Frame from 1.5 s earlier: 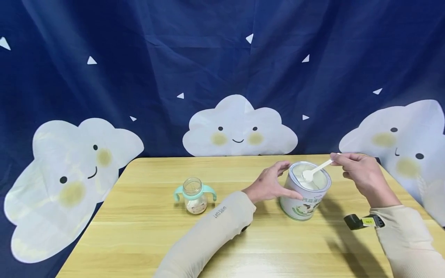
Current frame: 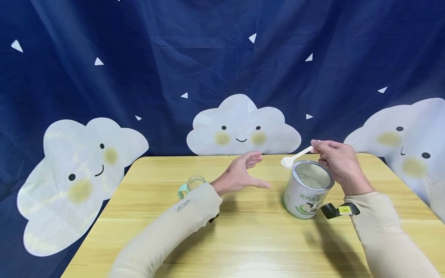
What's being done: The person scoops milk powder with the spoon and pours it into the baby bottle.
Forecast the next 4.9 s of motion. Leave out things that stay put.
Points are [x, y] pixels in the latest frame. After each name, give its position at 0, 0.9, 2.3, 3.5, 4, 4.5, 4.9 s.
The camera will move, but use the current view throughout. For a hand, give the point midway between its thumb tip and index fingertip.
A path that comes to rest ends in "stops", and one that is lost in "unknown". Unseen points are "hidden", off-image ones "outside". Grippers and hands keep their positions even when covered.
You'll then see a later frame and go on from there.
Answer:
white plastic measuring spoon: [298, 156] [266, 154] [217, 164] [207, 177] [208, 175] [216, 168] [234, 164]
left hand: [265, 169] [234, 168] [200, 185] stops
right hand: [311, 144] [278, 143] [229, 153] [215, 171] [217, 170] [230, 159] [247, 156]

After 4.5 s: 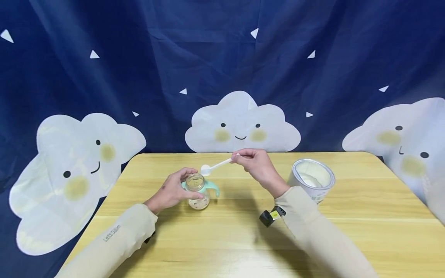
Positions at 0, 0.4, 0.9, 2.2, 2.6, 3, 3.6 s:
white plastic measuring spoon: [216, 166] [234, 162] [254, 158] [303, 157] [316, 160] [321, 170] [315, 174]
right hand: [230, 157] [248, 154] [270, 149] [320, 150] [335, 152] [339, 161] [324, 165]

